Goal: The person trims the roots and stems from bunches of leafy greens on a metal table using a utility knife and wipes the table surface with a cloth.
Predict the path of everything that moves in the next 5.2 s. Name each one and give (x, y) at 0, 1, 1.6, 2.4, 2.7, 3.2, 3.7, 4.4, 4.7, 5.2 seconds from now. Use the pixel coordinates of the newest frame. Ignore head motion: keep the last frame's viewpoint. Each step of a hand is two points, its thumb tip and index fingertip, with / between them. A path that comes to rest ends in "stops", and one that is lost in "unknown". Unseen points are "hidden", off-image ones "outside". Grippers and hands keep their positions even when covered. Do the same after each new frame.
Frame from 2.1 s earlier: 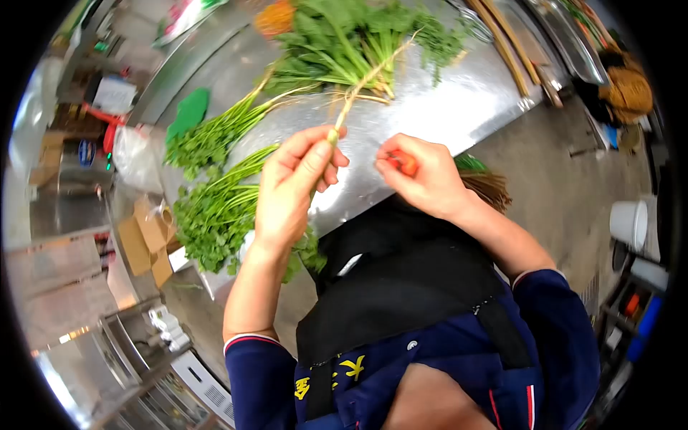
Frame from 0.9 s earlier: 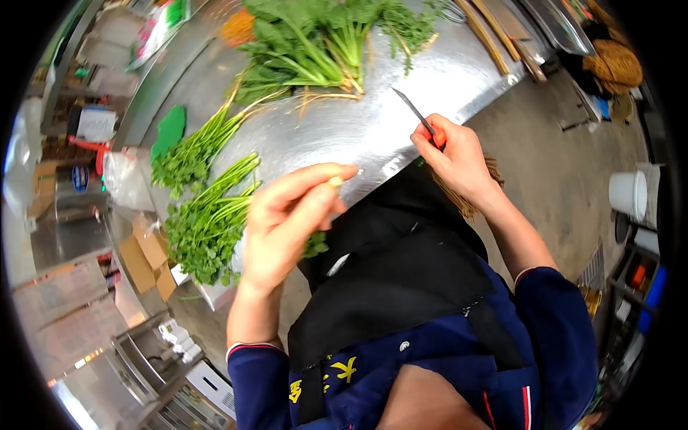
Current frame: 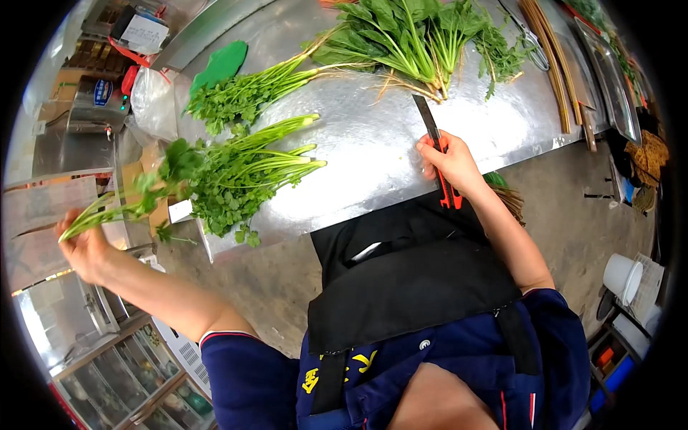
red and black utility knife: (439, 150) (439, 153) (335, 145) (330, 136) (385, 94) (552, 101) (507, 130) (466, 134) (467, 136) (477, 156)
cilantro sprig: (145, 196) (255, 141) hidden hidden hidden hidden hidden hidden hidden hidden
cilantro sprig: hidden hidden hidden hidden hidden hidden hidden (189, 74) (224, 125) (416, 203)
small cilantro leaf stalk: hidden hidden hidden hidden (311, 104) (419, 38) (505, 9) stops
left hand: (63, 237)/(59, 229) (309, 134)/(308, 126) (299, 154)/(293, 140) (304, 154)/(301, 146) (304, 137)/(299, 130) (294, 117)/(294, 102) (276, 112)/(274, 104) (148, 66)/(144, 57) (137, 82)/(159, 56) (447, 141)/(453, 136)
right hand: (418, 145)/(421, 147) (418, 147)/(423, 149) (309, 148)/(317, 139) (313, 132)/(314, 124) (354, 98)/(357, 85) (547, 63)/(552, 62) (496, 110)/(492, 108) (451, 120)/(451, 120) (450, 121)/(448, 116) (481, 165)/(486, 152)

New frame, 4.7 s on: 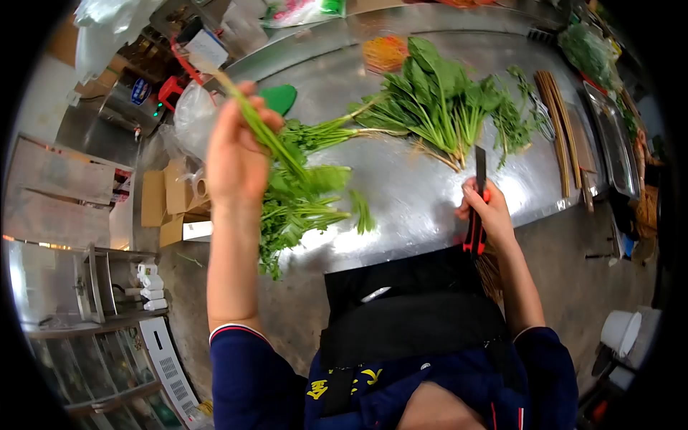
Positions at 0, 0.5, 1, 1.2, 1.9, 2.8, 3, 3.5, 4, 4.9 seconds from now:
red and black utility knife: (477, 201) (483, 217) (502, 228) (535, 213) (490, 217) (549, 182) (540, 184) (485, 230) (497, 207) (492, 222)
cilantro sprig: (292, 163) (434, 250) (464, 255) (472, 263) (397, 231) (267, 188) (284, 184) hidden hidden hidden
cilantro sprig: hidden hidden hidden hidden hidden hidden hidden (290, 131) (273, 126) (460, 256)
left hand: (226, 102)/(247, 86) (462, 204)/(466, 200) (494, 222)/(499, 217) (504, 240)/(508, 236) (452, 222)/(464, 199) (329, 171)/(335, 163) (325, 189)/(321, 176) (334, 112)/(329, 105) (214, 66)/(241, 49) (483, 210)/(485, 213)
right hand: (465, 188)/(464, 184) (486, 225)/(490, 214) (503, 237)/(511, 227) (522, 220)/(523, 212) (475, 217)/(475, 211) (543, 154)/(545, 142) (544, 152)/(540, 158) (483, 219)/(474, 218) (484, 208)/(479, 197) (492, 235)/(504, 220)

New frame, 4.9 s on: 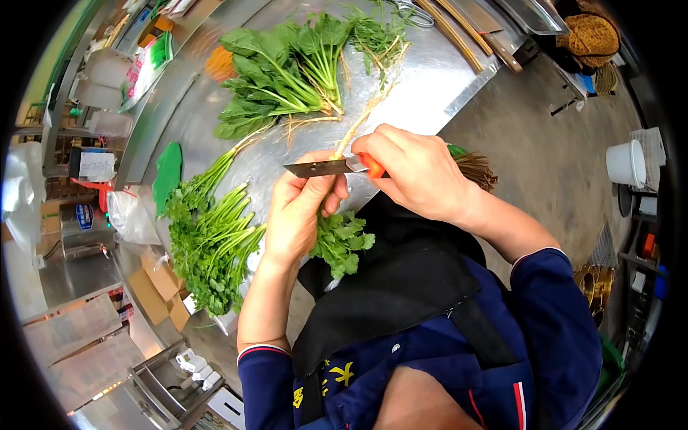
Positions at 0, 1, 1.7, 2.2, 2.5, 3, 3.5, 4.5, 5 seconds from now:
red and black utility knife: (357, 164) (331, 164) (377, 142) (362, 163) (367, 155) (312, 179) (334, 176) (361, 153) (379, 140)
cilantro sprig: (333, 226) (244, 224) (188, 236) hidden hidden hidden hidden hidden hidden
cilantro sprig: (212, 175) (212, 175) (212, 175) (196, 184) (129, 199) (270, 238) (308, 236) (267, 235) (241, 237)
left hand: (324, 165)/(343, 160) (314, 204)/(299, 189) (216, 230)/(208, 219) (220, 157)/(216, 149) (89, 218)/(82, 211) (253, 191)/(269, 174) (302, 182)/(321, 172) (334, 194)/(319, 168) (314, 210)/(305, 188)
right hand: (372, 175)/(365, 155) (320, 199)/(321, 181) (356, 151)/(352, 139) (344, 174)/(344, 163) (350, 166)/(347, 153) (319, 189)/(307, 171) (348, 179)/(346, 169) (334, 193)/(333, 183) (342, 175)/(338, 162)

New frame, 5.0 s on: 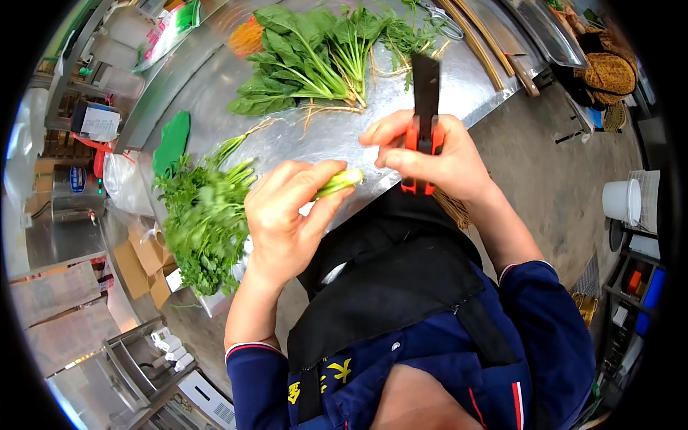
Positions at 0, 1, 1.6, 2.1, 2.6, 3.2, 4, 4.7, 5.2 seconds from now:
red and black utility knife: (423, 131) (409, 100) (430, 73) (422, 93) (371, 166) (410, 161) (408, 141) (400, 150) (437, 137)
cilantro sprig: (258, 210) (198, 222) hidden hidden hidden hidden hidden hidden hidden
cilantro sprig: (215, 159) (215, 159) (202, 163) (149, 182) (335, 201) (367, 205) (338, 203) (332, 207) (277, 151)
left hand: (343, 191)/(340, 166) (261, 192)/(256, 172) (236, 143)/(230, 135) (74, 158)/(81, 133) (333, 163)/(350, 153) (388, 156)/(402, 161) (366, 179)/(370, 170) (359, 173)/(363, 165) (305, 203)/(305, 183)
right hand: (383, 159)/(377, 146) (382, 111)/(380, 104) (403, 70)/(407, 57) (398, 95)/(395, 84) (385, 171)/(378, 155) (418, 158)/(418, 144) (383, 172)/(381, 163) (384, 160)/(383, 154) (416, 131)/(413, 126)

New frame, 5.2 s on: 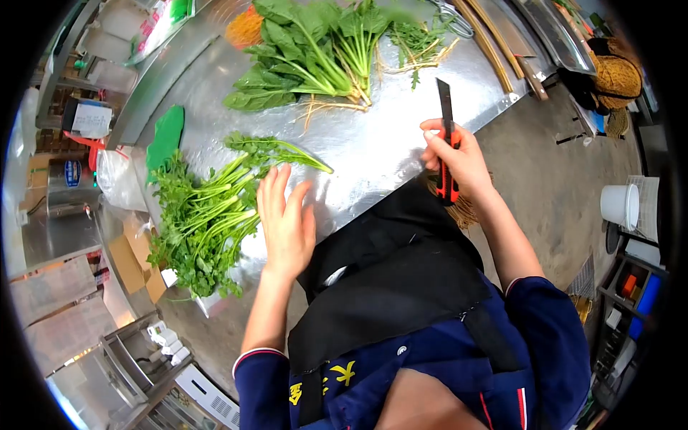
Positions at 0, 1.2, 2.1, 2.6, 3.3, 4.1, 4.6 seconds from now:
red and black utility knife: (447, 142) (447, 140) (421, 149) (420, 148) (423, 149) (453, 76) (446, 71)
cilantro sprig: (275, 150) (275, 150) (272, 152) (271, 157) (262, 181) (239, 248) (229, 268)
left hand: (305, 208)/(306, 187) (323, 194)/(319, 189) (328, 182)/(312, 161) (330, 183)/(322, 179) (285, 221)/(280, 224) (289, 233)/(282, 228) (266, 244)/(264, 241)
right hand: (426, 136)/(421, 129) (434, 121)/(431, 133) (400, 140)/(403, 150) (401, 140)/(404, 150) (403, 140)/(404, 150) (441, 60)/(452, 50) (207, 166)/(200, 156)

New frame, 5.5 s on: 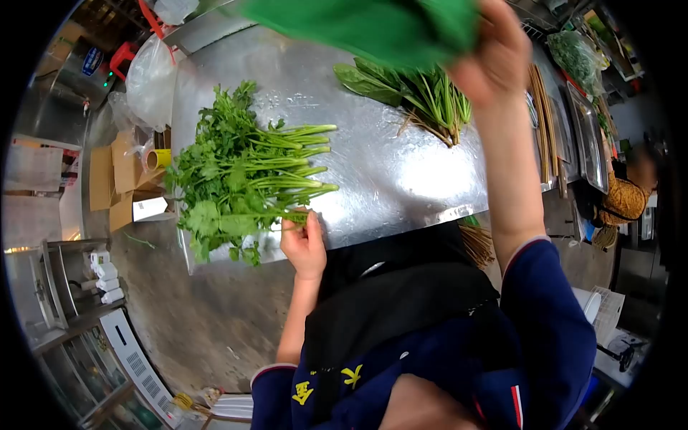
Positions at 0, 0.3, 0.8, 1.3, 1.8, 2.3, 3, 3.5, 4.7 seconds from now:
red and black utility knife: (517, 148) (517, 148) (517, 148) (517, 148) (517, 148) (517, 148) (517, 148) (517, 148) (513, 163)
green cloth: (371, 26) (395, 193) (408, 196) (360, 124) (463, 167) (505, 83) (426, 139) (435, 153) (565, 106)
cilantro sprig: (242, 218) (219, 254) (213, 268) (252, 246) (258, 238) (253, 259) (269, 232) (317, 190) (395, 153)
bunch of spinach: (414, 95) (414, 95) (414, 95) (414, 95) (414, 95) (417, 60) stops
left hand: (311, 214)/(307, 212) (274, 243)/(269, 237) (263, 257)/(257, 252) (304, 240)/(296, 235) (312, 239)/(305, 233) (312, 254)/(306, 246) (318, 239)/(315, 230) (362, 225)/(353, 209) (406, 186)/(403, 175)
right hand: outside (431, 201)/(406, 175) (435, 224)/(422, 196) (364, 136)/(361, 116) (476, 173)/(473, 157) (514, 85)/(515, 73) (439, 164)/(435, 140) (457, 189)/(446, 169) (527, 161)/(515, 157)

